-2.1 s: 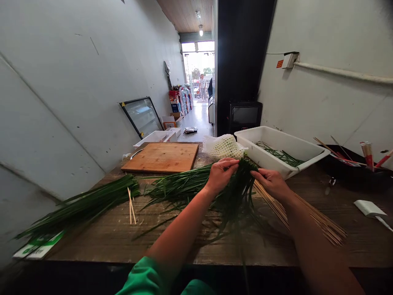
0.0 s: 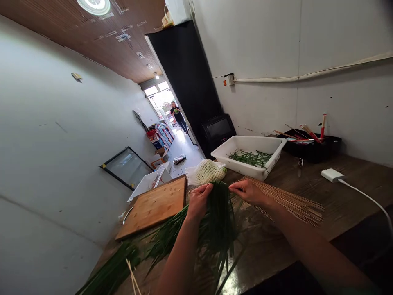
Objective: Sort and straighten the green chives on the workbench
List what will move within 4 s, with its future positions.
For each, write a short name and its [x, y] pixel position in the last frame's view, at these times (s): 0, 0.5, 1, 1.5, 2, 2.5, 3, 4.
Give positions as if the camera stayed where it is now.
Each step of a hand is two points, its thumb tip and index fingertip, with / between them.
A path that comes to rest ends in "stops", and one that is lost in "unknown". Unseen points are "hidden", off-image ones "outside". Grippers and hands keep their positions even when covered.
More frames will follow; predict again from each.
bunch of green chives on a skewer: [220, 213] [216, 212] [256, 199] [227, 237] [229, 239] [225, 239] stops
left hand: [214, 185]/[217, 187] [208, 183]/[212, 181] [220, 218]/[221, 215] [184, 209]/[190, 208] [223, 203]/[223, 203] [223, 197]/[225, 193] [225, 196]/[227, 197] [225, 197]/[228, 198]
right hand: [229, 190]/[227, 194] [228, 188]/[226, 191] [278, 195]/[290, 210] [243, 213]/[256, 221] [248, 216]/[257, 227] [245, 213]/[247, 222] stops

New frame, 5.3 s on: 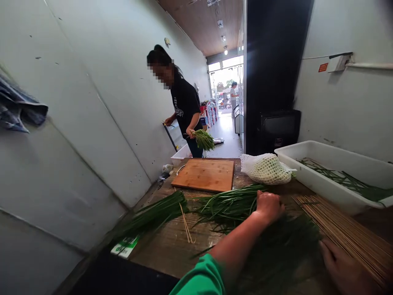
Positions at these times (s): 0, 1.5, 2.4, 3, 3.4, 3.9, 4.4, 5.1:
bunch of green chives on a skewer: [286, 250] [278, 253] stops
left hand: [284, 206]/[281, 205] [284, 205]/[287, 206] [287, 208]/[290, 208] [286, 207]/[291, 207] [292, 214]/[299, 214] [279, 211]/[273, 210] [279, 208]/[278, 210] [285, 199]/[287, 195]

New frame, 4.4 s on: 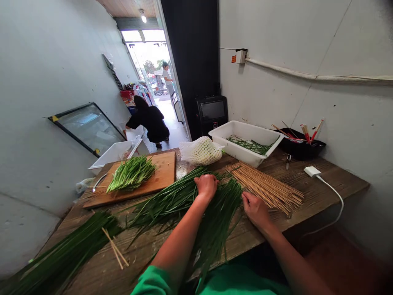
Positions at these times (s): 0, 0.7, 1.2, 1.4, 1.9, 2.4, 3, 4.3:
left hand: [217, 181]/[216, 183] [218, 172]/[220, 168] [223, 179]/[226, 177] [224, 178]/[227, 179] [223, 179]/[226, 178] [225, 182]/[225, 183] [201, 178]/[202, 179] [220, 178]/[221, 177]

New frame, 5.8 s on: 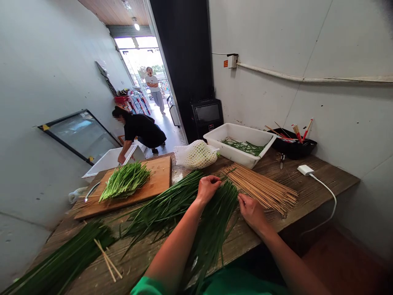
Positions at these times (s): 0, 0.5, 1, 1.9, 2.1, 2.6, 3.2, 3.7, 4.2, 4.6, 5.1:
left hand: [220, 182]/[222, 181] [218, 180]/[219, 179] [218, 181]/[219, 180] [222, 183]/[226, 180] [220, 186]/[227, 182] [207, 184]/[206, 183] [205, 181]/[206, 183] [207, 177]/[208, 179] [210, 183]/[210, 183] [212, 185]/[213, 185] [213, 181]/[216, 177]

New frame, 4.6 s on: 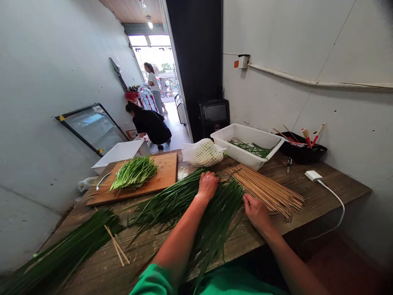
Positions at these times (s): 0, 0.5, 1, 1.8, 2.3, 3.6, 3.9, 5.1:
bunch of green chives on a skewer: [220, 216] [221, 216] [220, 217] [220, 216] [220, 216] [227, 212] [229, 209] [231, 204]
left hand: [217, 184]/[218, 184] [219, 179]/[222, 176] [221, 176]/[224, 172] [225, 179]/[228, 178] [225, 180]/[228, 179] [227, 181]/[229, 178] [228, 182]/[232, 179] [221, 183]/[222, 184]

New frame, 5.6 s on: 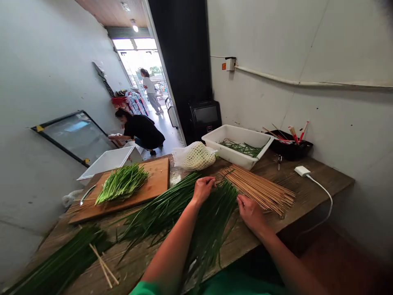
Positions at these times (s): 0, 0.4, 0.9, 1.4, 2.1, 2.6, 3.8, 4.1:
left hand: [214, 179]/[217, 181] [217, 181]/[220, 181] [218, 182]/[220, 180] [218, 182]/[221, 180] [217, 183]/[221, 182] [207, 189]/[206, 189] [216, 182]/[219, 182] [216, 183]/[219, 182]

